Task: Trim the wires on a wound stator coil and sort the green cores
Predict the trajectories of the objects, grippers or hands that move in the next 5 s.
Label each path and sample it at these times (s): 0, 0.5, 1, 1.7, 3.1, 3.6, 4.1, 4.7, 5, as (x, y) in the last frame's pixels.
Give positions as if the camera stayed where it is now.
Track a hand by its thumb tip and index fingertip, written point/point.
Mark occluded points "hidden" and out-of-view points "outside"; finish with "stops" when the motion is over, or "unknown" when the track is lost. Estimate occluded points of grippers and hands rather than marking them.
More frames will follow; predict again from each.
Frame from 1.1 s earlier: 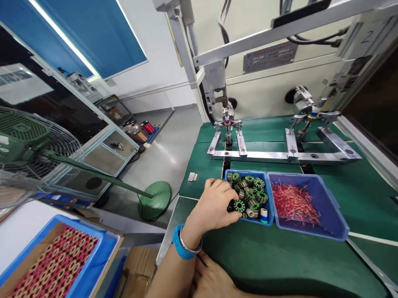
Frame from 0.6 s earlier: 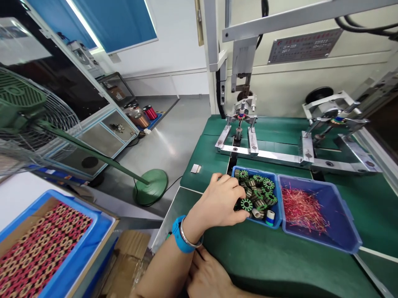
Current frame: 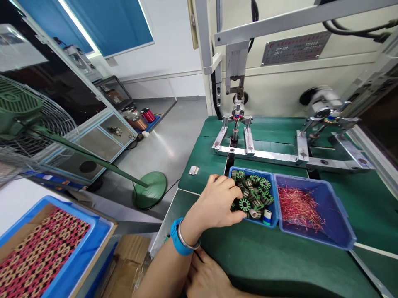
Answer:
green stator core: (236, 204) (258, 206) (310, 283) (310, 283) hidden (298, 222) (298, 222) (302, 225) (302, 224)
left hand: (243, 214)/(239, 202) (232, 200)/(240, 197) (229, 182)/(237, 175) (248, 211)/(258, 198) (228, 243)/(235, 235) (235, 210)/(246, 206) (235, 206)/(245, 200) stops
right hand: (180, 273)/(170, 258) (175, 267)/(163, 256) (173, 260)/(162, 255) (176, 262)/(171, 251) unknown

